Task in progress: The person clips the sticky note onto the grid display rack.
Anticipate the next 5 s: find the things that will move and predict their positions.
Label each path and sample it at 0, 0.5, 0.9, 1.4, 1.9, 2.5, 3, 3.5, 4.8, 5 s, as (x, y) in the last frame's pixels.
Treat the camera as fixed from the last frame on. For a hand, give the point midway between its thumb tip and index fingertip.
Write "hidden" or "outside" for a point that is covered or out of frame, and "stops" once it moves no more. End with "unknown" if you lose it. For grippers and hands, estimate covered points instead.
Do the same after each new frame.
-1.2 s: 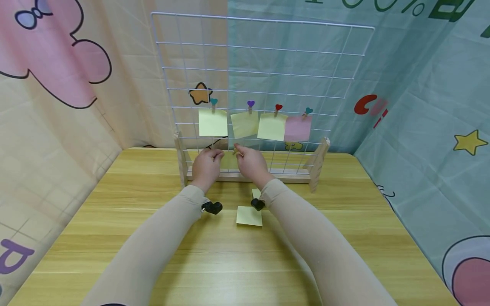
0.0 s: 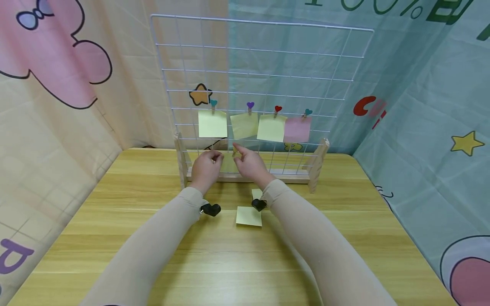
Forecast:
left hand: (221, 156) (221, 157) (217, 159) (221, 167) (231, 180) (234, 191) (234, 200) (234, 206) (236, 218) (236, 220)
right hand: (231, 149) (231, 151) (235, 162) (251, 171) (261, 181) (271, 187) (275, 196) (278, 204) (282, 213) (282, 214)

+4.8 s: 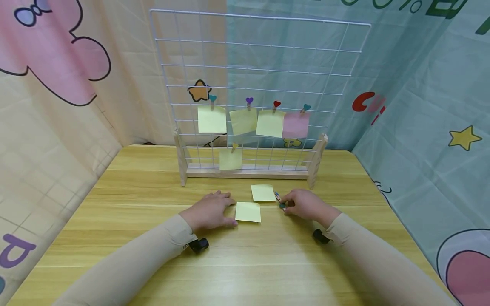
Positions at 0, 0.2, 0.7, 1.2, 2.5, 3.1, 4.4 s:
pale yellow sticky note: (248, 212) (248, 212) (248, 211) (249, 209) (251, 208) (250, 211) (239, 203)
dark green heart clothespin: (283, 206) (283, 206) (288, 207) (289, 203) (291, 198) (289, 198) (286, 199)
left hand: (235, 214) (235, 216) (237, 214) (239, 212) (245, 211) (243, 206) (236, 194)
right hand: (281, 209) (281, 210) (287, 212) (287, 207) (287, 202) (287, 200) (284, 199)

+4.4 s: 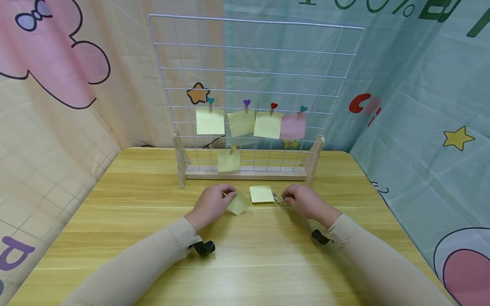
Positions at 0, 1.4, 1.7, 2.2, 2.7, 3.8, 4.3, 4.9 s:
pale yellow sticky note: (237, 204) (236, 198) (237, 199) (237, 197) (237, 194) (236, 181) (240, 176) (247, 170)
dark green heart clothespin: (284, 200) (283, 199) (283, 199) (283, 199) (283, 199) (277, 191) (274, 184) (271, 172)
left hand: (235, 195) (231, 188) (231, 188) (230, 188) (229, 186) (230, 174) (234, 170) (242, 162)
right hand: (283, 200) (282, 200) (282, 201) (282, 200) (282, 200) (276, 191) (273, 185) (271, 172)

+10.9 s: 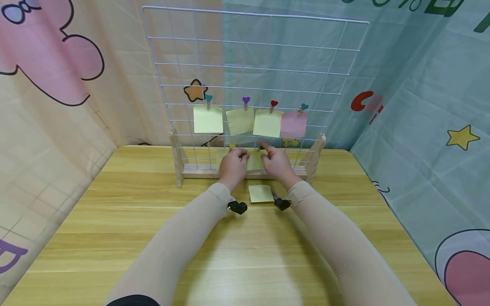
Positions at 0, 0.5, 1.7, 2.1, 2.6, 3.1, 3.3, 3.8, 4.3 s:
left hand: (247, 154) (247, 154) (243, 157) (244, 161) (248, 167) (250, 177) (251, 181) (252, 189) (253, 195)
right hand: (258, 146) (257, 145) (263, 149) (268, 155) (269, 163) (272, 173) (274, 176) (275, 184) unknown

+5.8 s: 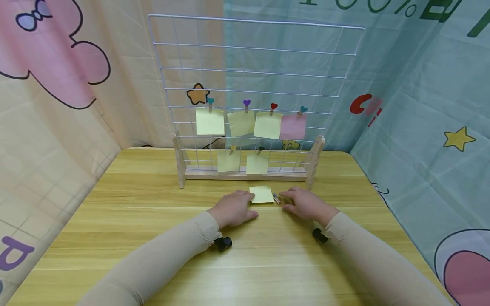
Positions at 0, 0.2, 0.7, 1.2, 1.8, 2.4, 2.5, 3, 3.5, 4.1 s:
left hand: (255, 206) (255, 206) (254, 208) (254, 207) (256, 204) (256, 195) stops

